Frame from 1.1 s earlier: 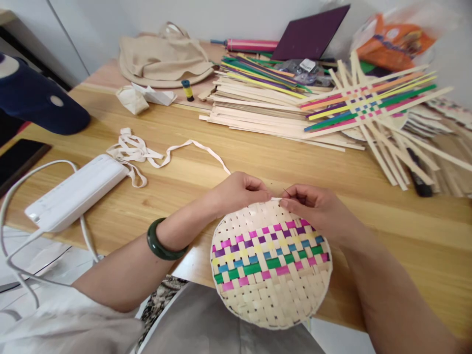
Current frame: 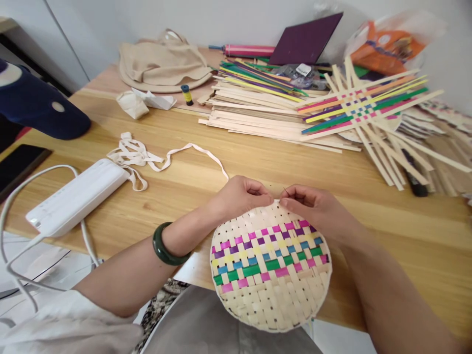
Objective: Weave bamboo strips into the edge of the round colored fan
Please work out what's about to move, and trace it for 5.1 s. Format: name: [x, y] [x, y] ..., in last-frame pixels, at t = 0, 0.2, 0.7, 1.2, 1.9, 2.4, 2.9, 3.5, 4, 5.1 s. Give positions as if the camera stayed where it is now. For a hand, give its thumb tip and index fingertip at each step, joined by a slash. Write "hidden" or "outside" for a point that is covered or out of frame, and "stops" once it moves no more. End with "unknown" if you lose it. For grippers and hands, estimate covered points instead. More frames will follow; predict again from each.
round colorful woven bamboo fan: [271, 265] [272, 257] [272, 256] [272, 256] [278, 264] [280, 267] [282, 268] [292, 278] [287, 272] [274, 260]
needle with yellow thread: [285, 193] [290, 188] [289, 189] [290, 188] [301, 179] hidden hidden hidden hidden [280, 189]
left hand: [275, 200]/[270, 207] [273, 192]/[268, 199] [276, 190]/[273, 193] [273, 192]/[269, 196] [273, 197]/[271, 203] [275, 200]/[274, 204] [277, 200]/[274, 203] [280, 207]/[279, 210] [281, 204]/[277, 207] [273, 198]/[271, 201]
right hand: [280, 200]/[283, 207] [283, 198]/[287, 205] [284, 196]/[291, 203] [284, 195]/[289, 204] [297, 185]/[289, 187] [286, 202]/[279, 204] [291, 206]/[280, 204] [285, 206]/[282, 215] [293, 192]/[289, 200] [286, 191]/[280, 189]

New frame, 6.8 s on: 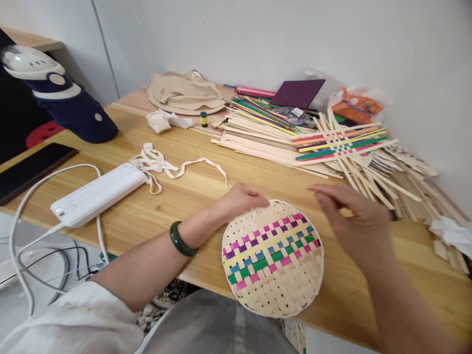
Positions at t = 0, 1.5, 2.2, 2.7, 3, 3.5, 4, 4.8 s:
round colorful woven bamboo fan: [273, 259] [268, 262] [272, 265] [271, 258] [272, 267] [267, 257] [265, 255] [274, 273]
needle with yellow thread: [310, 190] [276, 206] [273, 206] [283, 205] [276, 207] [364, 203] [389, 197] [282, 209]
left hand: [271, 205]/[266, 210] [268, 209]/[268, 214] [270, 210]/[268, 215] [270, 205]/[268, 210] [273, 211]/[271, 215] [266, 206]/[266, 209] [265, 203]/[263, 206] [281, 219]/[279, 223]
right hand: [311, 198]/[303, 193] [289, 214]/[280, 218] [283, 212]/[280, 218] [289, 210]/[286, 210] [282, 210]/[280, 214] [402, 195]/[377, 197] [420, 184]/[406, 196] [284, 212]/[282, 217]

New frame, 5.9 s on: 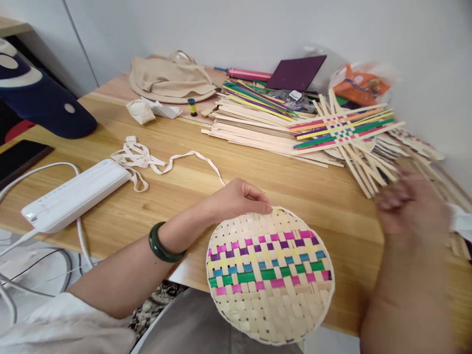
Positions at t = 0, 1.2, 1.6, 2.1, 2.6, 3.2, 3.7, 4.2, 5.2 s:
round colorful woven bamboo fan: [270, 275] [270, 274] [267, 275] [268, 277] [268, 274] [270, 272] [273, 279] [276, 279] [264, 262]
needle with yellow thread: hidden [319, 194] [329, 186] [351, 179] [283, 202] hidden hidden hidden hidden
left hand: [274, 211]/[270, 215] [273, 210]/[271, 214] [274, 212]/[272, 217] [272, 213]/[271, 216] [272, 212]/[271, 215] [273, 211]/[272, 214] [275, 215]/[275, 218] [276, 215]/[275, 217] [265, 203]/[263, 207]

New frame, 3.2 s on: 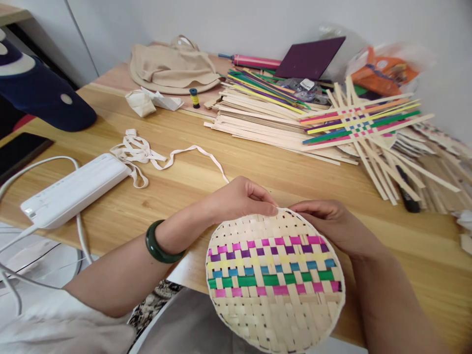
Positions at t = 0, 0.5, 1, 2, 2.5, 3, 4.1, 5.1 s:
round colorful woven bamboo fan: [275, 279] [277, 286] [281, 287] [268, 266] [260, 256] [267, 261] stops
needle with yellow thread: hidden hidden hidden hidden hidden hidden [280, 199] [302, 198]
left hand: [280, 213]/[278, 216] [282, 218]/[281, 220] [282, 217]/[281, 218] [271, 203]/[268, 207] [263, 198]/[260, 201] [268, 200]/[265, 204] stops
right hand: [290, 214]/[282, 215] [288, 217]/[281, 219] [292, 210]/[286, 213] [385, 195]/[379, 195] unknown

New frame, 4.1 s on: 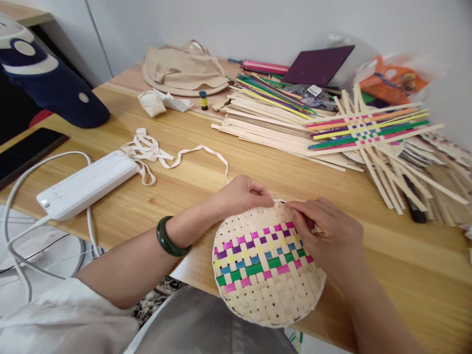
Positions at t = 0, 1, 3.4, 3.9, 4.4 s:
round colorful woven bamboo fan: [269, 264] [269, 262] [276, 283] [277, 282] [269, 277]
needle with yellow thread: [285, 203] [307, 202] hidden [320, 208] [342, 203]
left hand: [275, 205]/[271, 209] [274, 204]/[271, 209] [283, 217]/[280, 220] [284, 214]/[280, 218] [281, 214]/[279, 219]
right hand: [296, 212]/[288, 210] [310, 211]/[307, 195] [353, 183]/[345, 179] [323, 205]/[320, 214] [348, 200]/[343, 206]

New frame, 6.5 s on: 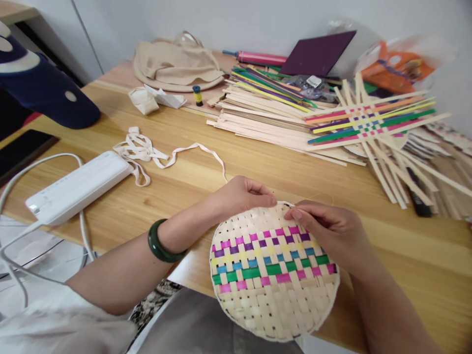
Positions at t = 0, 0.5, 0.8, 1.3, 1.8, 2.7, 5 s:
round colorful woven bamboo fan: [275, 271] [278, 269] [279, 278] [280, 282] [282, 283] [288, 286] [267, 264]
needle with yellow thread: [291, 206] [292, 199] hidden hidden hidden hidden [358, 185]
left hand: [280, 202]/[274, 206] [279, 202]/[274, 206] [284, 209]/[278, 212] [285, 212]/[280, 215] [286, 212]/[281, 215] [287, 214]/[282, 215] [272, 202]/[268, 204]
right hand: [294, 212]/[287, 220] [310, 202]/[299, 207] [315, 197]/[305, 193] [296, 211]/[294, 217] [295, 213]/[291, 218] [291, 212]/[288, 214] [341, 197]/[332, 190]

